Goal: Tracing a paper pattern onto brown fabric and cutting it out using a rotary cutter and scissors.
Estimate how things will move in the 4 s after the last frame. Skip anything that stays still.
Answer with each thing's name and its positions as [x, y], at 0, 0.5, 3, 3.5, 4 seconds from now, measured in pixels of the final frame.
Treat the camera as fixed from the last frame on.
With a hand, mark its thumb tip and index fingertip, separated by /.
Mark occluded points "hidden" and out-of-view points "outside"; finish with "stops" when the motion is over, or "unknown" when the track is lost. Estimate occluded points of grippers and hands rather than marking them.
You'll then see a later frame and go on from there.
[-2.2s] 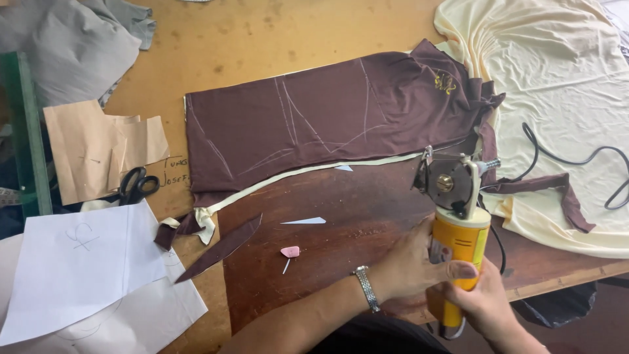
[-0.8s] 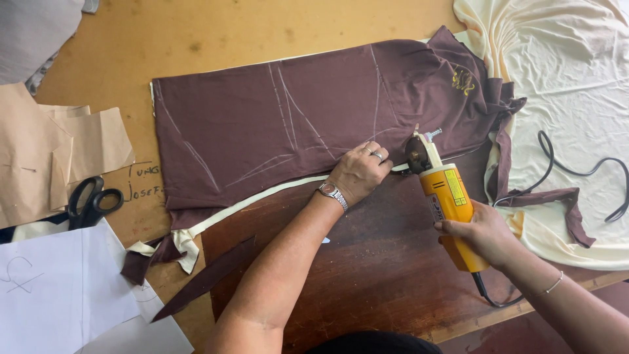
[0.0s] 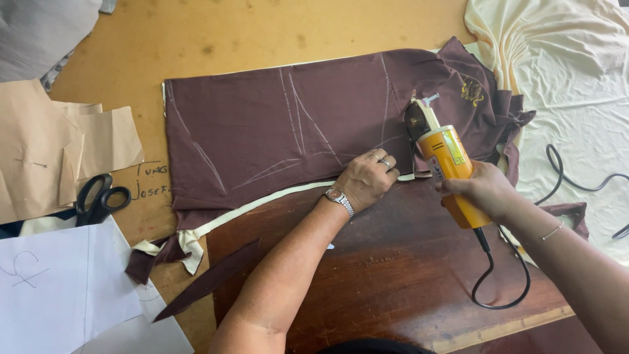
yellow electric rotary cutter: [447, 165] [436, 140] hidden hidden hidden
large chalk-marked brown fabric panel: [297, 126] [297, 126] [285, 126] [366, 197] [364, 230]
long cream and brown fabric strip: [185, 246] [185, 246] [185, 246] [184, 243] [176, 235]
left hand: [380, 165]/[386, 178] [388, 172]/[391, 176] [398, 161]/[400, 152] [434, 295]/[427, 295] outside/[383, 326]
right hand: [438, 187]/[443, 182] [424, 163]/[439, 165] unknown

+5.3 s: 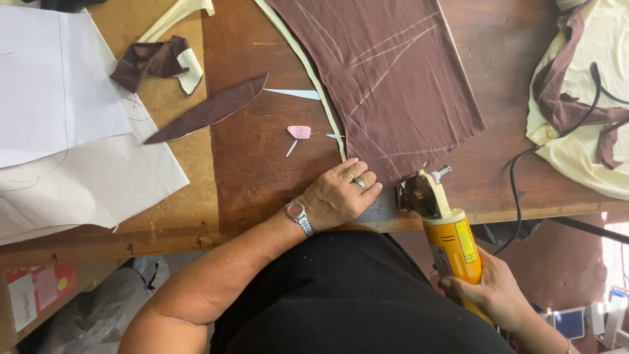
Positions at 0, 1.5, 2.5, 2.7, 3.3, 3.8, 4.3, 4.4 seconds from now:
yellow electric rotary cutter: [450, 241] [443, 199] [408, 144] [389, 129] [472, 208] [530, 265] [500, 259] [479, 244]
large chalk-marked brown fabric panel: [383, 69] [378, 61] [371, 42] [371, 42] [371, 42] [370, 37] [412, 48] [409, 46]
triangular brown fabric scrap: hidden hidden [344, 159] [340, 155] [234, 156] stops
left hand: [375, 180]/[374, 187] [364, 177]/[358, 194] [364, 185]/[356, 200] [367, 190]/[361, 199] [296, 140]/[309, 159] [429, 157]/[422, 165] [412, 98]/[406, 98] [409, 110]/[401, 110]
right hand: [442, 283]/[442, 265] [440, 239]/[447, 217] [409, 186]/[417, 156] [394, 170]/[401, 144] [486, 254]/[463, 229] [528, 304]/[519, 279] [497, 293]/[480, 277] [470, 278]/[467, 262]

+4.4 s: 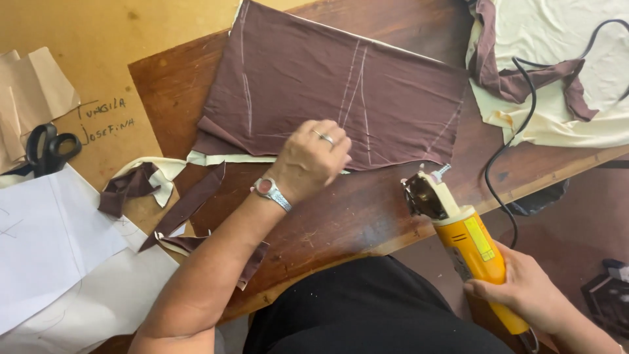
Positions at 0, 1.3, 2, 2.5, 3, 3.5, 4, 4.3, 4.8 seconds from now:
yellow electric rotary cutter: [469, 246] [405, 222] [399, 191] [387, 162] [377, 130] [378, 105] [389, 60] [476, 59] [599, 215]
large chalk-marked brown fabric panel: [332, 93] [300, 86] [300, 86] [300, 86] [300, 86] [300, 86] [300, 86] [260, 79] [242, 68]
left hand: [349, 149]/[340, 153] [334, 153]/[325, 131] [329, 154]/[323, 128] [330, 154]/[329, 124] [329, 154]/[328, 124] [330, 150]/[328, 120] [331, 151]/[329, 119] [315, 133]/[310, 95] [426, 145]/[426, 91]
right hand: [468, 284]/[465, 265] [388, 254]/[402, 238] [380, 222]/[396, 208] [364, 193]/[381, 182] [349, 156]/[366, 153] [356, 126]/[370, 130] [373, 73]/[379, 75] [478, 86]/[451, 71] [601, 252]/[550, 203]

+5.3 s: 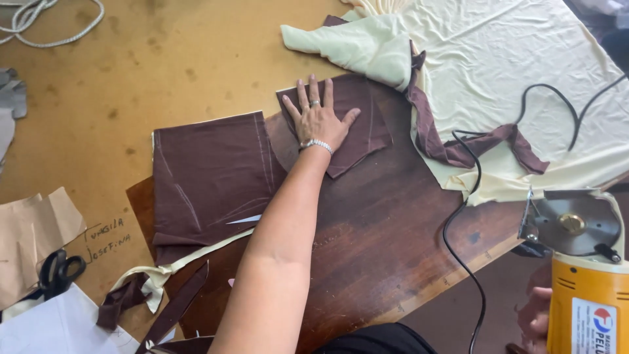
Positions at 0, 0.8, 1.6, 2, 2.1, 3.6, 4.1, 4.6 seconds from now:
yellow electric rotary cutter: [588, 285] [541, 273] [548, 250] hidden hidden [463, 344] [445, 333] [413, 329]
large chalk-marked brown fabric panel: [216, 182] [216, 182] [219, 179] [256, 186] [268, 194] [256, 219] [235, 253] [239, 242]
pink tailor's chalk: [232, 282] [232, 282] [232, 282] [232, 282] [232, 282] [85, 261] outside hidden
long cream and brown fabric strip: [143, 287] [143, 287] [143, 287] [142, 294] [153, 309] [108, 344] [159, 333] [171, 325]
left hand: [359, 111]/[330, 80] [331, 167]/[334, 171] [307, 211]/[315, 214] [330, 218]/[332, 217] [349, 228]/[351, 220] [191, 293]/[174, 276] [233, 340]/[233, 337] [280, 270]/[292, 266]
right hand: [573, 328]/[529, 276] [555, 324]/[502, 273] [556, 253]/[511, 263] unknown

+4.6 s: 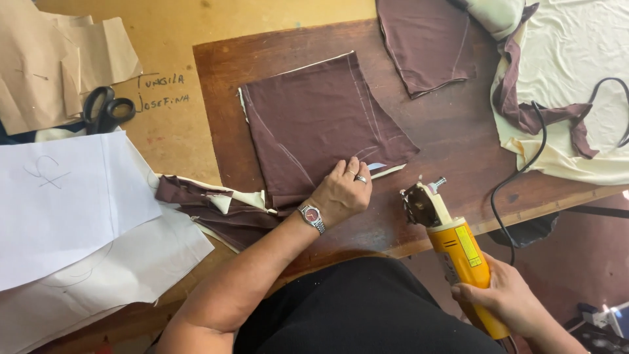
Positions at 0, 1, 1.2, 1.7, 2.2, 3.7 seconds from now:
yellow electric rotary cutter: [457, 252] [434, 216] [430, 206] [423, 182] [413, 158] [449, 69]
left hand: [353, 167]/[363, 167] [360, 170]/[344, 112] [359, 171]/[344, 112] [359, 170]/[343, 111] [357, 169]/[339, 109] [349, 171]/[333, 105]
right hand: [453, 287]/[455, 271] [428, 244]/[434, 229] [425, 238]/[432, 223] [416, 212]/[425, 199] [404, 187]/[416, 176] [449, 104]/[436, 92]

